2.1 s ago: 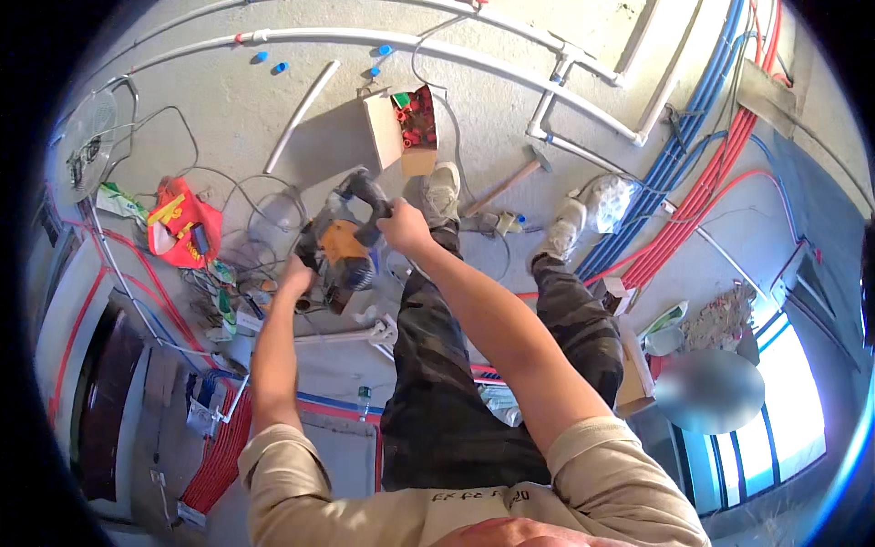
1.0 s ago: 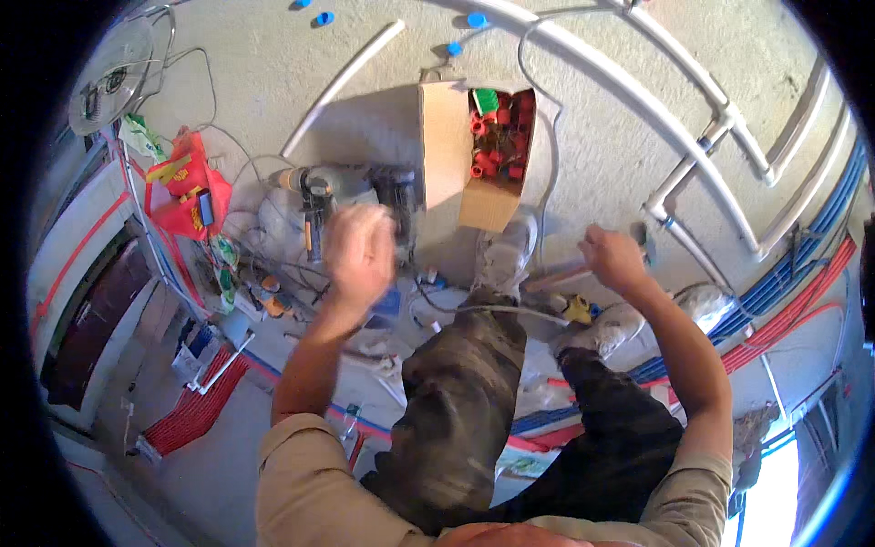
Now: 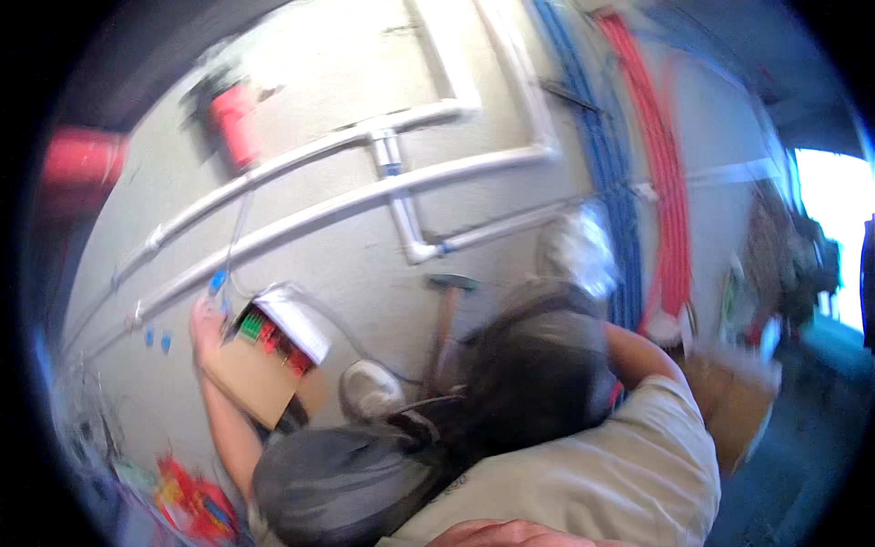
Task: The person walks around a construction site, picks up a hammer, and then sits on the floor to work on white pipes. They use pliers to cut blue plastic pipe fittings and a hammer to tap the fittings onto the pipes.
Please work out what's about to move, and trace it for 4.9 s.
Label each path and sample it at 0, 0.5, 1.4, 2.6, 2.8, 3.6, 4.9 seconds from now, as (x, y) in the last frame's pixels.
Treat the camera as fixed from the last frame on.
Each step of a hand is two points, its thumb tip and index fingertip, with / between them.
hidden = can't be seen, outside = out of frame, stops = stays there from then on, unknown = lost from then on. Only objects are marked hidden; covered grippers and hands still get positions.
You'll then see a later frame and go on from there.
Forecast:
left hand: (217, 310)/(210, 298) (294, 69)/(298, 64) (733, 411)/(720, 406) (834, 221)/(833, 218) (839, 236)/(839, 231) (840, 263)/(841, 258) (840, 262)/(841, 254)
right hand: (511, 321)/(518, 323) (567, 381)/(564, 380) (629, 540)/(622, 543) (723, 411)/(718, 410) (704, 400)/(699, 399) (724, 365)/(720, 365) (730, 400)/(725, 405)

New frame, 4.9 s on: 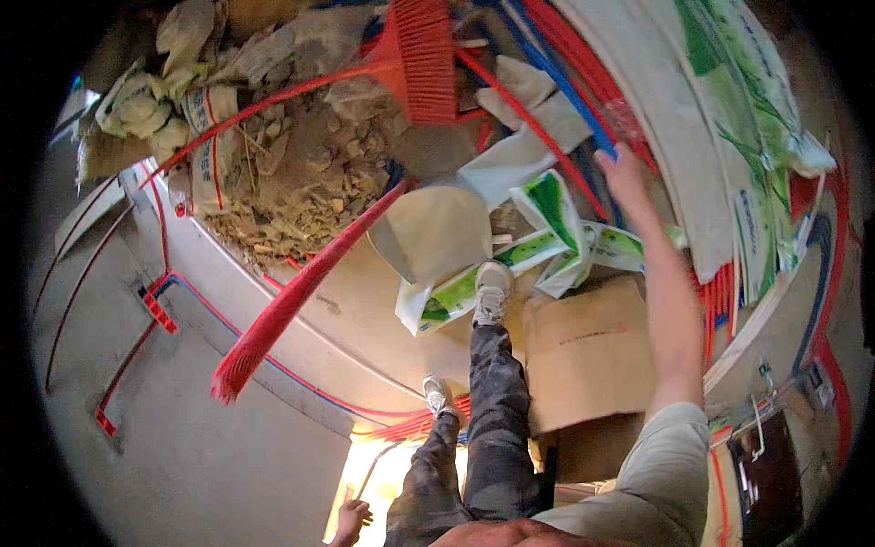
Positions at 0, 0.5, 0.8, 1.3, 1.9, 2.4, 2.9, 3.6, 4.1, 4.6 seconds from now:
short blue plastic pipe: (577, 107) (367, 432) (406, 522) (579, 532) (627, 489) (649, 491) (618, 480) (563, 446) (554, 437) (559, 430)
black pipe cutter pliers: (454, 445) (454, 445) (454, 445) (454, 445) (454, 445) (454, 445) (454, 445) (454, 445) (490, 457) (523, 448)
left hand: (368, 504)/(368, 504) (398, 508)/(403, 498) outside/(440, 535) (564, 544)/(565, 536) (624, 494)/(626, 495) (643, 497)/(644, 498) (609, 497)/(613, 497) (553, 468)/(550, 464) (549, 459)/(550, 455) (560, 450)/(561, 449)
right hand: (597, 151)/(612, 156) (430, 502)/(436, 481) (420, 545)/(429, 525) (501, 525)/(503, 520) (479, 489)/(473, 485) (525, 479)/(524, 476) (526, 466)/(528, 463) (464, 433)/(452, 437) (499, 453)/(496, 452) (530, 444)/(514, 451)

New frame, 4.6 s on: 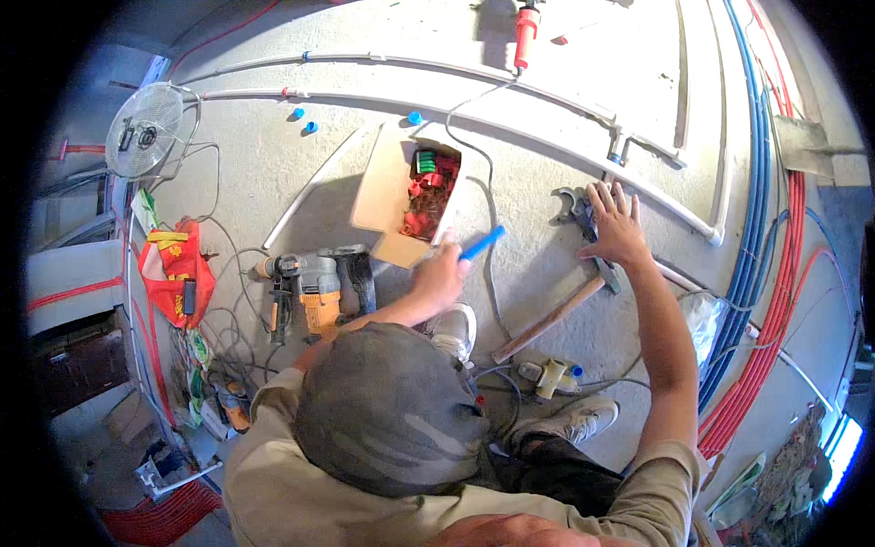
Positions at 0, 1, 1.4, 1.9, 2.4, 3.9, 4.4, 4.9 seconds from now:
short blue plastic pipe: (468, 254) (430, 234) (432, 233) (421, 230) (419, 227) (435, 230) (436, 231) (455, 215)
black pipe cutter pliers: (581, 212) (514, 245) (513, 245) (494, 252) (501, 258) (491, 260) stops
small cardboard box of red clips: (410, 194) (392, 163) stops
left hand: (466, 263)/(455, 254) (491, 230)/(497, 217) (489, 228)/(499, 211) (481, 227)/(477, 227) (481, 218)/(475, 218) (485, 230)/(472, 235) (484, 234)/(480, 234) (478, 224)/(466, 227)
right hand: (585, 256)/(595, 188) (503, 270)/(513, 256) (497, 267)/(509, 262) (478, 260)/(489, 287) (483, 263)/(490, 284) (474, 270)/(480, 278) (479, 272)/(493, 276) (469, 270)/(478, 287)

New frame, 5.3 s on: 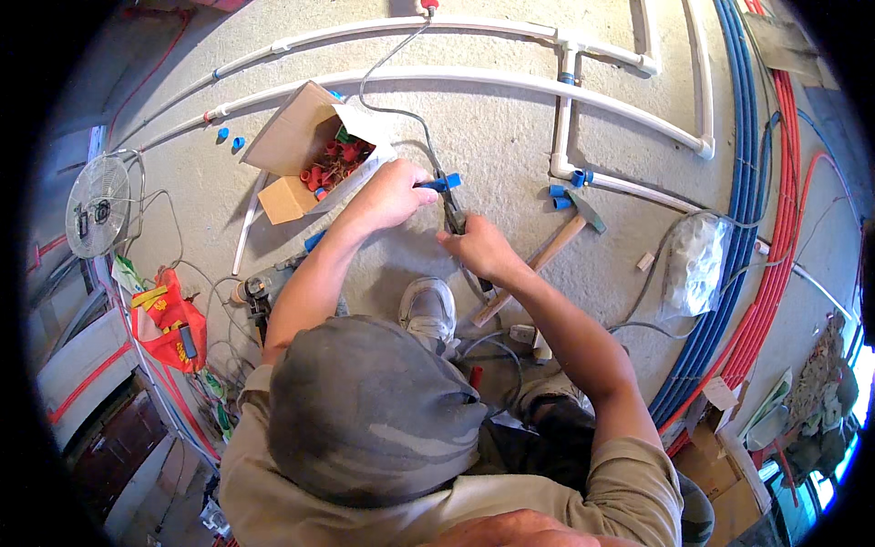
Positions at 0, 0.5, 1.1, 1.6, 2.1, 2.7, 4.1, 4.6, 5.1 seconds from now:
short blue plastic pipe: (383, 206) (379, 209) (385, 207) (387, 206) (383, 204) (423, 194) (430, 192) (426, 185) (432, 191)
right hand: (437, 239)/(460, 240) (431, 239)/(450, 246) (435, 245)/(453, 246) (436, 243)/(458, 245) (434, 241)/(455, 258) (437, 247)/(457, 244) (437, 244)/(459, 241) (437, 248)/(454, 257) (436, 245)/(457, 240)

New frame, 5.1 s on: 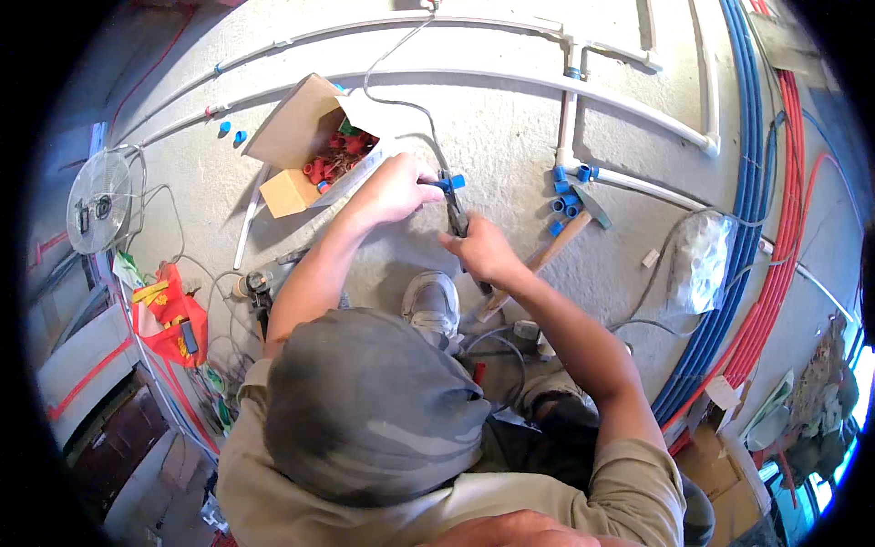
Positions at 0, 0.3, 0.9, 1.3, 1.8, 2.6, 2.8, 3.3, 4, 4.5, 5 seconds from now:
left hand: (435, 196)/(428, 198) (427, 195)/(419, 190) (435, 196)/(432, 194) (430, 197)/(427, 193) (430, 197)/(429, 191) (436, 196)/(431, 196) (434, 197)/(430, 192) (426, 188)/(430, 179) (432, 195)/(441, 185) (430, 185)/(428, 168) (438, 195)/(438, 180)

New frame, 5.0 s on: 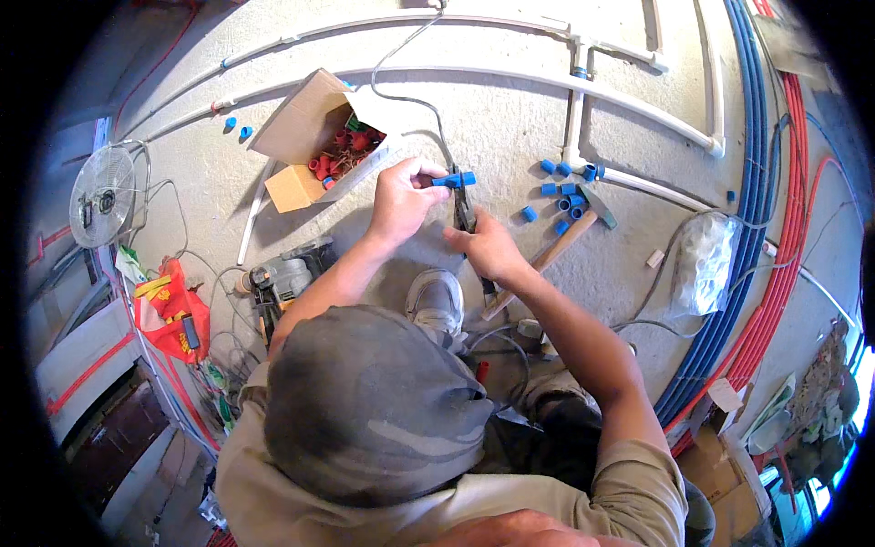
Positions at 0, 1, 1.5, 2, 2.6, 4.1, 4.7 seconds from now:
short blue plastic pipe: (450, 181) (443, 175) (451, 183) (457, 186) (443, 185) (520, 198) (503, 212)
black pipe cutter pliers: (465, 215) (466, 218) (462, 214) (463, 216) (468, 226) (541, 261) (521, 250)
left hand: (445, 192)/(444, 177) (440, 185)/(437, 171) (445, 192)/(443, 179) (451, 189)/(450, 181) (440, 200)/(451, 180) (516, 210)/(527, 197) (497, 222)/(507, 206)
right hand: (445, 233)/(459, 227) (446, 231)/(455, 244) (443, 235)/(462, 225) (443, 230)/(459, 248) (458, 252)/(474, 254) (533, 291)/(540, 287) (513, 278)/(526, 272)

